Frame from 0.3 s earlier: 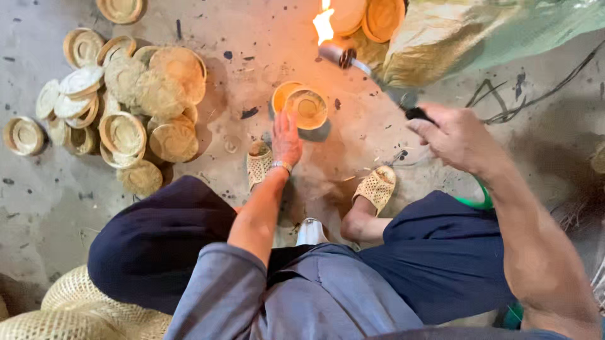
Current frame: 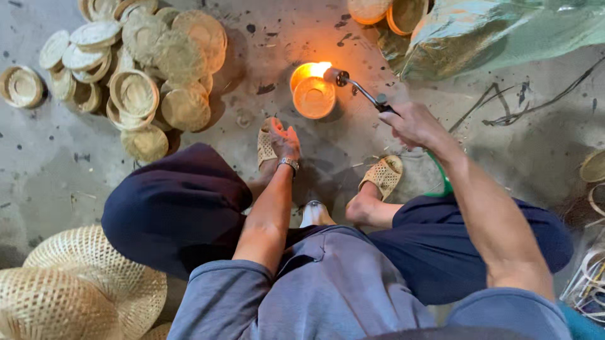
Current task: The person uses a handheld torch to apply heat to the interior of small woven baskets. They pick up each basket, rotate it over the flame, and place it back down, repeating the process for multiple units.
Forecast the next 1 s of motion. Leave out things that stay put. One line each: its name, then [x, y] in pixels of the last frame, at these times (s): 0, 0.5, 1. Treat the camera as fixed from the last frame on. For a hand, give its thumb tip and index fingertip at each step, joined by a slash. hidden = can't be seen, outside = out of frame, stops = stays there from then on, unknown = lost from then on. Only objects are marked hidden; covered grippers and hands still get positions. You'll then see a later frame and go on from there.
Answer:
handheld gas torch with green hose: [364, 93] [348, 129] [351, 106]
left hand: [286, 128]/[266, 120] [271, 122]/[260, 119] [274, 122]/[260, 117]
right hand: [382, 116]/[389, 125] [368, 141]/[379, 146] [365, 127]/[379, 137]

